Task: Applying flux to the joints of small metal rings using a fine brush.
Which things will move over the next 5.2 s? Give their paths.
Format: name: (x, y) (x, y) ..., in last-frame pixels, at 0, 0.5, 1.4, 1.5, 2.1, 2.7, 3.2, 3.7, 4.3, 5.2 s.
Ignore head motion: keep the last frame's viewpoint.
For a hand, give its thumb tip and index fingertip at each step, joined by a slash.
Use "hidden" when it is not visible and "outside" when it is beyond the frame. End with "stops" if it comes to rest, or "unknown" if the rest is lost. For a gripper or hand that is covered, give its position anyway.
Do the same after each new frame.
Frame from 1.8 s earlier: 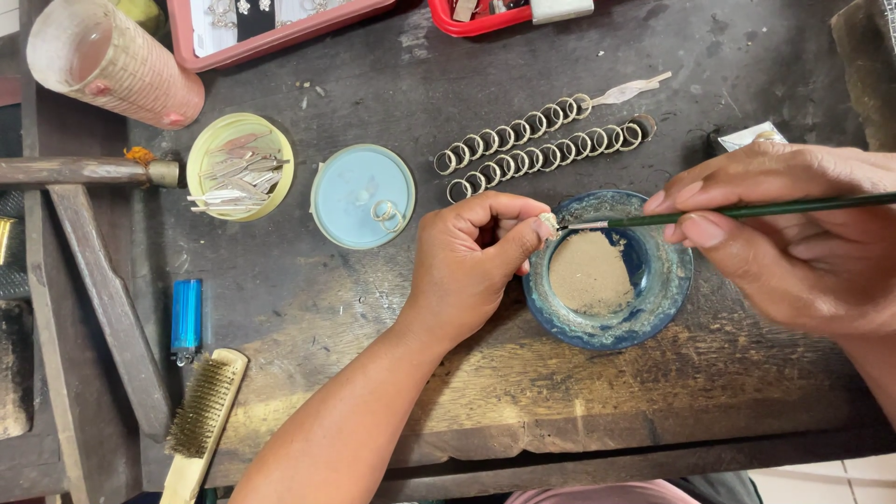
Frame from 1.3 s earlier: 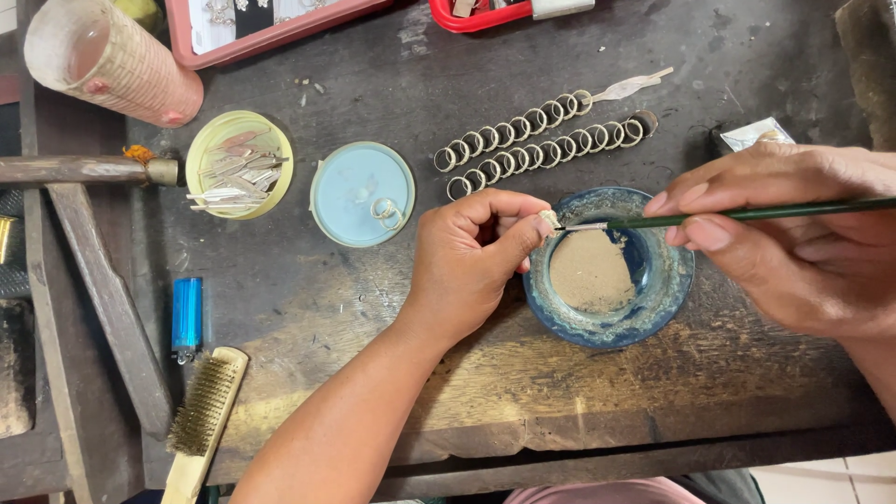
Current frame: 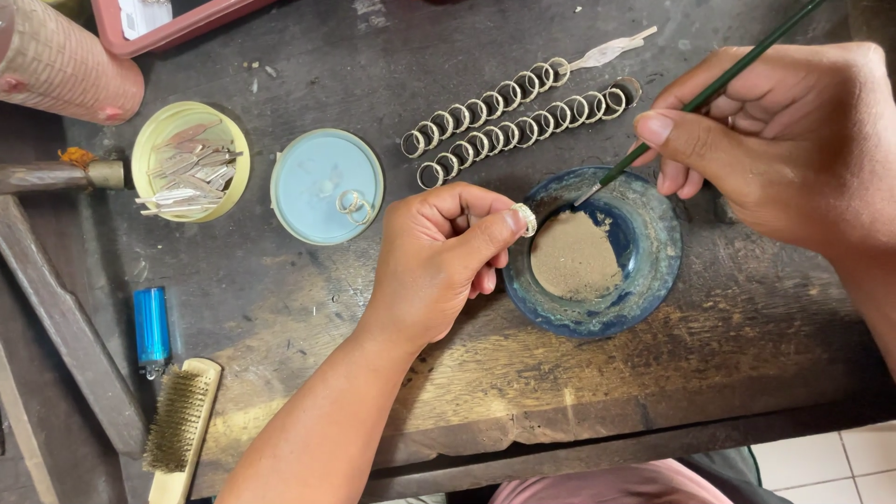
fine green-handled brush: (707, 95) (708, 94) (740, 197) (738, 201) (735, 200) (736, 199) (744, 190) (819, 160) (859, 99) (698, 158)
right hand: (633, 116)/(641, 129) (637, 112)/(645, 129) (673, 206)/(659, 189) (672, 207)/(662, 193) (674, 202)/(663, 191) (667, 206)/(661, 192) (677, 192)/(663, 192) (701, 171)/(706, 167) (699, 148)/(687, 153) (633, 226)/(647, 219)

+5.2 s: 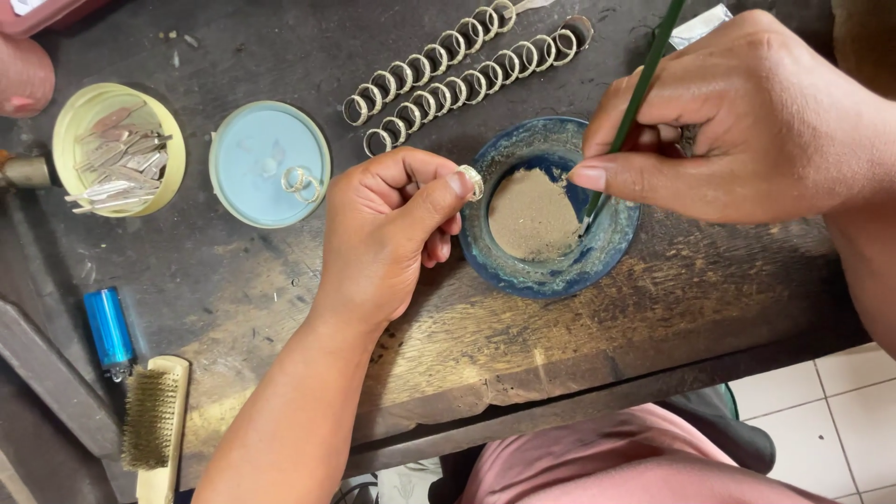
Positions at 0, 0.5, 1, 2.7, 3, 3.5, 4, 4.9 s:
fine green-handled brush: (638, 98) (638, 86) (632, 82) (815, 200) (651, 53) (647, 68) (640, 68) (686, 103)
small ornate silver ring: (470, 183) (457, 179) (477, 313) (465, 228) (452, 162) (468, 177) stops
left hand: (466, 177)/(464, 196) (456, 172)/(446, 199) (471, 310)/(477, 318) (459, 222)/(459, 247) (443, 161)/(449, 175) (462, 177)/(467, 182) (464, 176)/(467, 182) (472, 176)/(474, 184)
right hand: (577, 179)/(591, 171) (582, 168)/(593, 158) (578, 154)/(591, 157) (643, 234)/(652, 224) (580, 85)/(594, 93) (609, 78)/(604, 78) (597, 73)/(597, 88) (643, 114)/(637, 120)

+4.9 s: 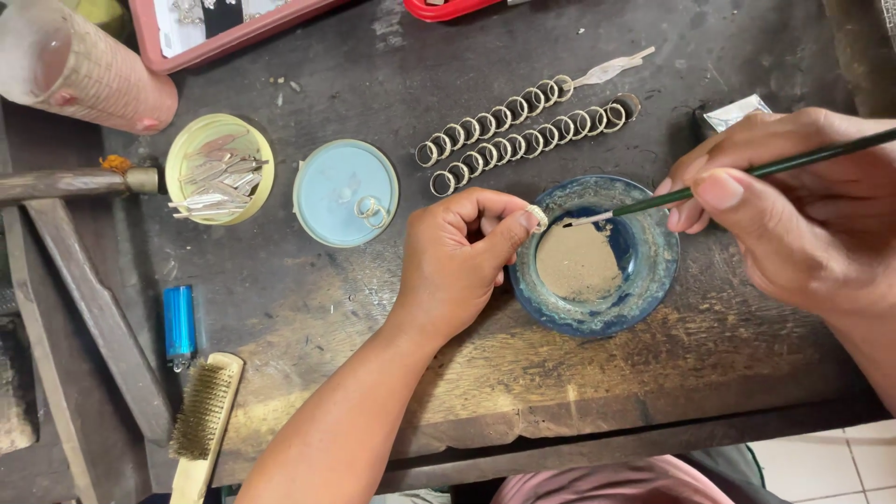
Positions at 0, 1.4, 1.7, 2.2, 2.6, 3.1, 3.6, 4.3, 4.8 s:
fine green-handled brush: (742, 174) (704, 213) (696, 214) (698, 215) (725, 203) (673, 192) (692, 166) (721, 126) (717, 135)
left hand: (533, 217)/(534, 225) (536, 220)/(524, 248) (536, 221)/(524, 247) (536, 220)/(524, 246) (536, 218)/(525, 242) (526, 216)/(540, 217) (529, 215)/(545, 211) (526, 220)/(536, 227) (528, 221)/(536, 229)
right hand: (704, 179)/(696, 183) (651, 219)/(649, 205) (643, 220)/(640, 208) (650, 225)/(643, 205) (657, 212)/(657, 212) (621, 253)/(620, 248) (644, 293)/(661, 298) (667, 137)/(667, 146) (653, 147)/(665, 165)

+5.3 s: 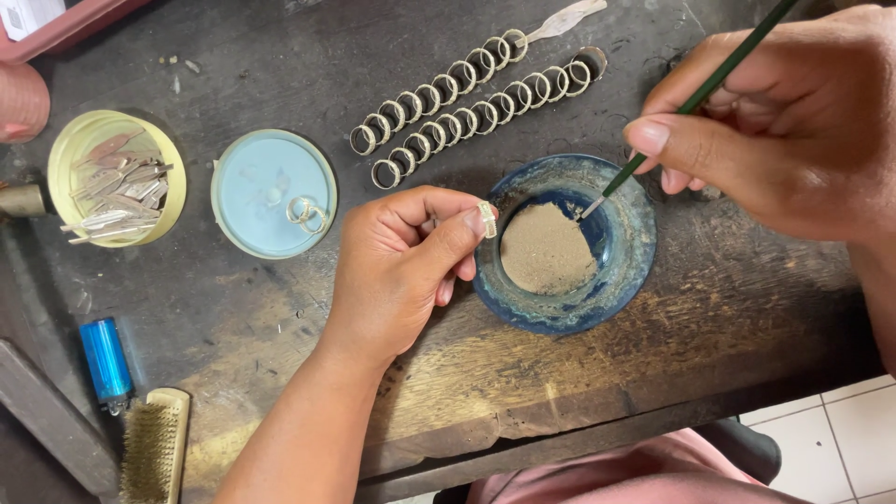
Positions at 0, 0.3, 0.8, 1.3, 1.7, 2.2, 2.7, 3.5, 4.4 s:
fine green-handled brush: (700, 95) (707, 87) (722, 228) (701, 247) (701, 259) (722, 213) (693, 112) (711, 229) (696, 261)
left hand: (484, 214)/(494, 222) (482, 218)/(495, 222) (485, 212)/(499, 212) (488, 215)/(499, 213) (489, 214)/(499, 214) (486, 213)/(499, 216) (481, 222)/(489, 239) stops
right hand: (623, 116)/(640, 143) (630, 126)/(639, 145) (667, 235)/(654, 207) (640, 254)/(622, 222) (645, 263)/(620, 235) (668, 213)/(655, 197) (621, 129)/(638, 148) (666, 233)/(651, 211) (635, 262)/(621, 236)

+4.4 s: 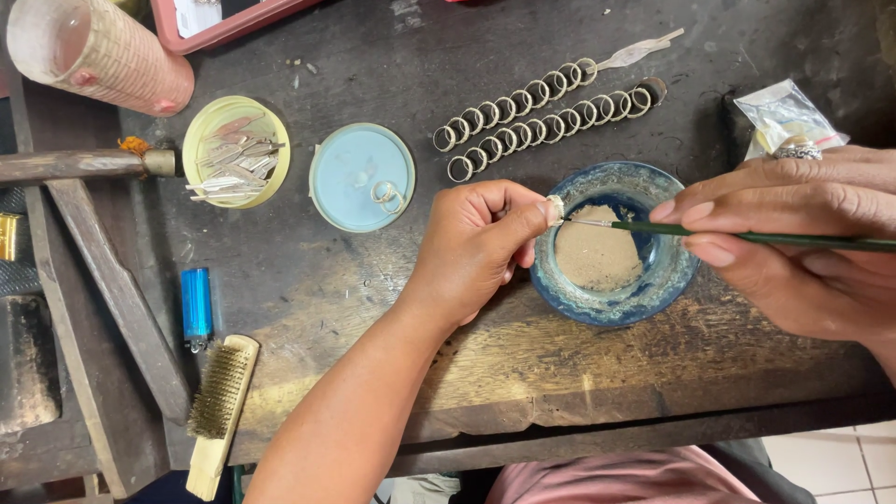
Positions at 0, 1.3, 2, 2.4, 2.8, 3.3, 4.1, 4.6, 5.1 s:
fine green-handled brush: (749, 237) (732, 198) outside (852, 272) (860, 288) (877, 263) (834, 338) (810, 289) (784, 153)
small ornate silver ring: (554, 210) (551, 209) (551, 208) (548, 210) (540, 210) (541, 217) (533, 196) (531, 206) (538, 184)
left hand: (553, 205)/(550, 229) (552, 207)/(550, 225) (551, 208)/(554, 224) (548, 207)/(552, 223) (540, 205)/(551, 222) (541, 210)/(550, 226) (533, 193)/(540, 210) (534, 206)/(537, 218) (537, 180)/(541, 199)
right hand: (694, 237)/(683, 215) (660, 258)/(660, 251) (723, 271)/(716, 256) (738, 231)/(727, 217) (746, 253)/(746, 231) (758, 239)/(748, 221) (722, 307)/(726, 282) (746, 277)/(738, 260) (720, 183)/(701, 182)

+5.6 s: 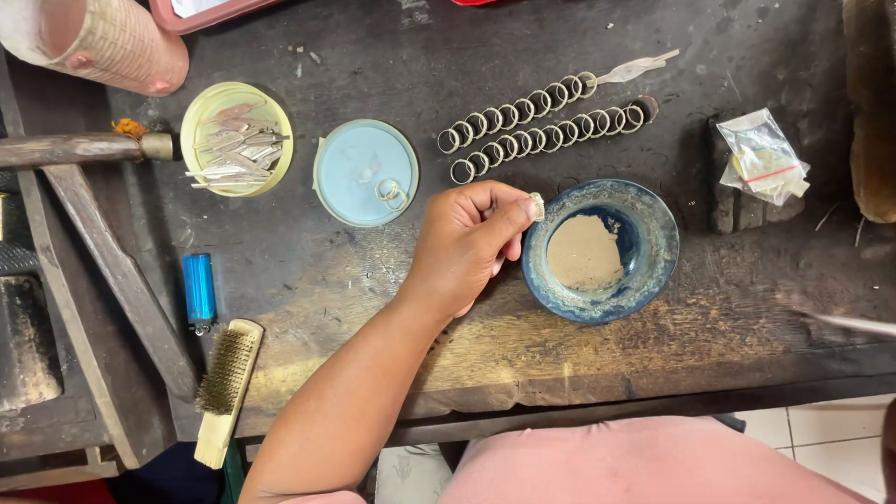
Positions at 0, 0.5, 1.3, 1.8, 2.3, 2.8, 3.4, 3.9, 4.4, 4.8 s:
fine green-handled brush: (733, 182) (713, 156) (713, 155) (703, 167) (716, 235) (709, 239) (705, 156) (699, 150) (698, 153) (719, 215)
left hand: (535, 206)/(539, 211) (536, 207)/(542, 217) (538, 207)/(542, 220) (541, 209)/(547, 219) (544, 203)/(540, 224) (544, 205)/(540, 225) (537, 212)/(532, 234) (532, 218)/(530, 238) stops
right hand: (720, 283)/(696, 289) (682, 159)/(678, 165) (647, 159)/(651, 178) (677, 152)/(670, 185) (669, 231)/(662, 215) (665, 235)/(666, 213) (677, 146)/(677, 168) (649, 145)/(652, 169) (649, 148)/(656, 170) (702, 206)/(682, 211)

